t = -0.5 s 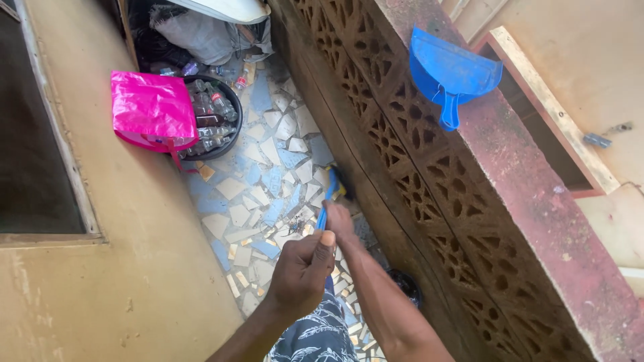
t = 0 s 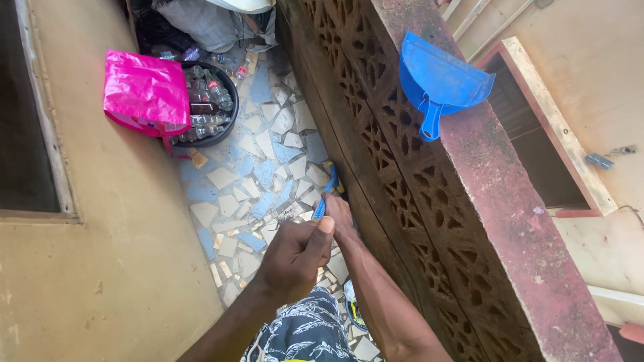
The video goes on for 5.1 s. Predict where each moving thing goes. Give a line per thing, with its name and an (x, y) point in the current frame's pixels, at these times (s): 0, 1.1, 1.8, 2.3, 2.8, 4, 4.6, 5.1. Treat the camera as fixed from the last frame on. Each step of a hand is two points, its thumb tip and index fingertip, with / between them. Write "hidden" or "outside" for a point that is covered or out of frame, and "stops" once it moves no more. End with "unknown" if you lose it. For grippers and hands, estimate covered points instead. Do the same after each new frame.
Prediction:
blue broom with yellow and black head: (320, 208) (337, 225) (320, 213) (296, 197) (267, 214) (328, 300) (319, 340) (307, 316)
left hand: (322, 219)/(309, 263) (365, 245)/(341, 296) (332, 242)/(315, 277) (301, 230)/(297, 267) (295, 231)/(290, 267) outside outside outside
right hand: (313, 203)/(321, 203) (326, 220)/(330, 218) (313, 207)/(319, 194) (292, 192)/(301, 181) (265, 217)/(272, 219) (322, 287)/(322, 295) (305, 325)/(311, 313) (299, 297)/(310, 280)

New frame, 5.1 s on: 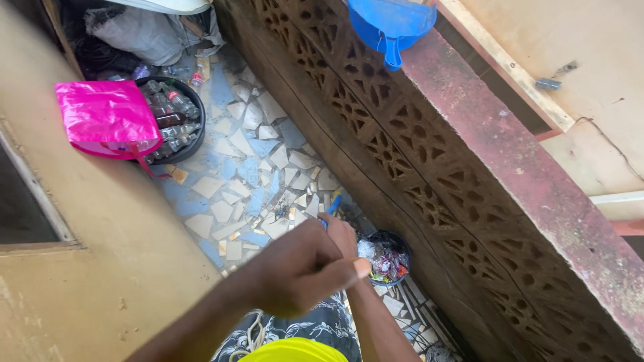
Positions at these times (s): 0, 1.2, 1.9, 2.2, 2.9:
blue broom with yellow and black head: (326, 218) (272, 180) hidden hidden (395, 165)
left hand: (358, 255)/(313, 281) (316, 156)/(317, 216) (383, 114)/(362, 166) (432, 64)/(411, 118) (497, 44)/(481, 70)
right hand: (316, 227)/(321, 214) (309, 166)/(312, 190) (337, 155)/(328, 173) (341, 155)/(347, 141) (378, 142)/(377, 147)

